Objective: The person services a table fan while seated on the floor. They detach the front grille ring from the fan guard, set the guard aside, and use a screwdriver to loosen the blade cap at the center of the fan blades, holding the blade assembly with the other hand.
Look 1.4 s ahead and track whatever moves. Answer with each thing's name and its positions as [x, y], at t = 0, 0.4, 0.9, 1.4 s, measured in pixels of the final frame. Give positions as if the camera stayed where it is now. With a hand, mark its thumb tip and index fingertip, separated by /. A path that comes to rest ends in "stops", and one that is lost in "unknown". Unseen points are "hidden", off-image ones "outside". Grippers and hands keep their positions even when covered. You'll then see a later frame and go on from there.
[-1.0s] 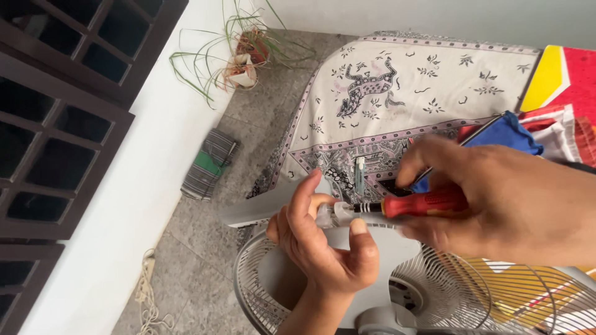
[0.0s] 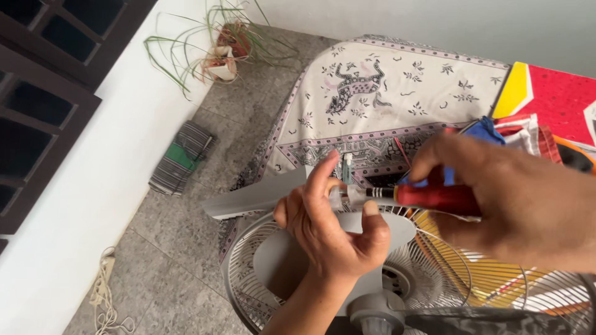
right hand: [426, 215]/[416, 181] [416, 201]/[414, 172] [428, 209]/[409, 174] [419, 184]/[413, 180]

